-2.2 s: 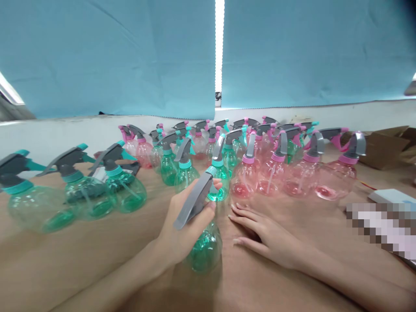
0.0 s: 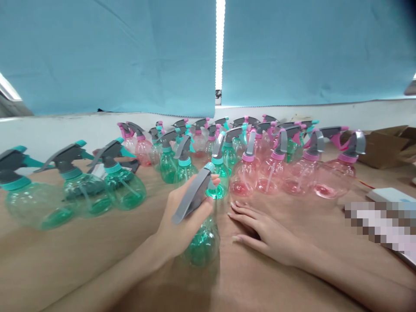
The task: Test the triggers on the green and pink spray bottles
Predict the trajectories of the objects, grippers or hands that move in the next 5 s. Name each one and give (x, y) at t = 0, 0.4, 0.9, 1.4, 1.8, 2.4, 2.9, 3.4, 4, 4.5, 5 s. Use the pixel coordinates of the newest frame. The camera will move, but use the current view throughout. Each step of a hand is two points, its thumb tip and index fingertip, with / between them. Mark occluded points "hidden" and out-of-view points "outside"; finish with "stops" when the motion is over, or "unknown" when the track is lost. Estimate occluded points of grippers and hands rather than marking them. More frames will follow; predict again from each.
left hand: (212, 197)/(218, 178) (212, 198)/(219, 179) (210, 200)/(217, 177) (211, 201)/(217, 176) (210, 201)/(217, 185) (207, 201)/(214, 191) (209, 201)/(217, 179) (208, 200)/(217, 181) (211, 200)/(217, 180) (211, 200)/(217, 181) (209, 201)/(215, 192)

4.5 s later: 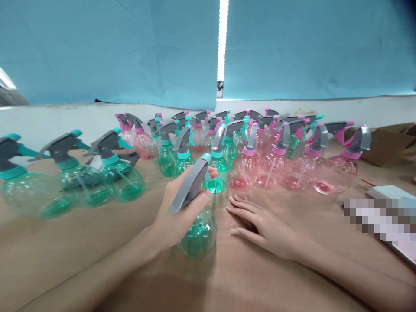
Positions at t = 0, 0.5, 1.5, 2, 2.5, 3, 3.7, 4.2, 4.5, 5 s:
green spray bottle: (197, 222) (196, 223) (199, 224) (202, 225) (199, 225) (199, 224) (201, 224) (181, 227) (136, 225) (145, 187)
left hand: (209, 193)/(216, 174) (206, 194)/(213, 185) (212, 192)/(221, 171) (214, 190)/(217, 173) (216, 194)/(219, 179) (216, 199)/(220, 171) (212, 198)/(221, 177) (203, 199)/(199, 173) (131, 213)/(131, 183) (120, 225)/(126, 232)
right hand: (234, 234)/(226, 208) (234, 235)/(227, 208) (234, 238)/(227, 209) (189, 289)/(202, 195) (192, 282)/(199, 191) (236, 255)/(228, 207) (237, 254)/(229, 209) (176, 249)/(193, 218) (132, 242)/(154, 203) (138, 196)/(159, 182)

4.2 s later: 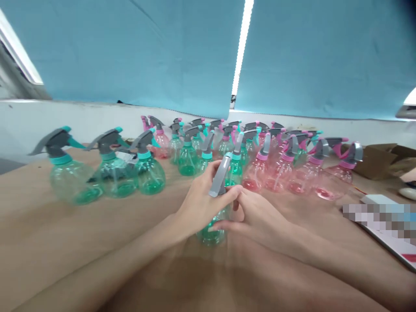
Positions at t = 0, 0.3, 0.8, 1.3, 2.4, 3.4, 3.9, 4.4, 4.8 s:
green spray bottle: (215, 211) (177, 207) (173, 179) (177, 173) (178, 166) stops
green spray bottle: (205, 165) (205, 165) (205, 165) (205, 165) (205, 165) (221, 217) (234, 222) (232, 210) (231, 210)
left hand: (236, 187)/(230, 167) (177, 195)/(174, 172) (155, 209)/(157, 217) (159, 215)/(161, 221) (158, 215)/(163, 210) (244, 194)/(232, 168) (248, 194)/(255, 182) (243, 183)/(248, 176) (243, 186)/(249, 184)
right hand: (211, 228)/(221, 206) (174, 220)/(185, 192) (169, 186)/(184, 176) (174, 178)/(186, 171) (203, 173)/(213, 157) (214, 226)/(224, 202) (252, 244)/(247, 204) (259, 237)/(247, 208) (261, 237)/(248, 206)

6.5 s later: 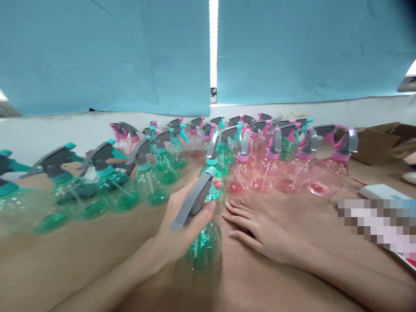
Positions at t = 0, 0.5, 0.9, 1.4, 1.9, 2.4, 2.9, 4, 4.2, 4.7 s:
left hand: (213, 201)/(221, 183) (212, 205)/(222, 192) (210, 203)/(216, 196) (212, 200)/(216, 183) (213, 203)/(217, 180) (210, 207)/(215, 177) (209, 207)/(215, 178) (208, 209)/(214, 196) (210, 208)/(218, 188) (213, 206)/(221, 184)

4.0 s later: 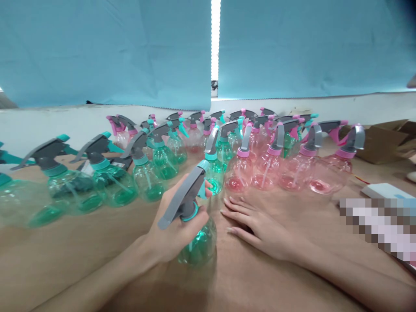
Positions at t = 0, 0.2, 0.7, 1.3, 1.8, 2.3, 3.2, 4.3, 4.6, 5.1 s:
left hand: (205, 205)/(211, 193) (206, 205)/(216, 184) (209, 203)/(218, 180) (209, 202)/(218, 190) (208, 203)/(216, 188) (204, 206)/(211, 196) (208, 206)/(215, 176) (210, 203)/(216, 178) (209, 201)/(211, 191) (210, 200)/(211, 175)

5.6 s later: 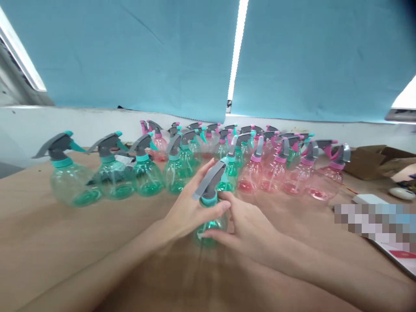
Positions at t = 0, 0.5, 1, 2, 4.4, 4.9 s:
green spray bottle: (211, 217) (200, 195) (202, 178) (202, 168) stops
green spray bottle: (229, 172) (229, 172) (229, 172) (229, 172) (228, 223) (232, 224)
left hand: (224, 202)/(216, 162) (174, 214)/(181, 204) (174, 220)/(184, 214) (176, 214)/(180, 198) (250, 192)/(252, 191) (254, 195)/(255, 191)
right hand: (205, 233)/(210, 202) (201, 201)/(204, 178) (196, 182)/(204, 165) (224, 188)/(225, 184) (249, 220)/(245, 204) (252, 221)/(244, 202)

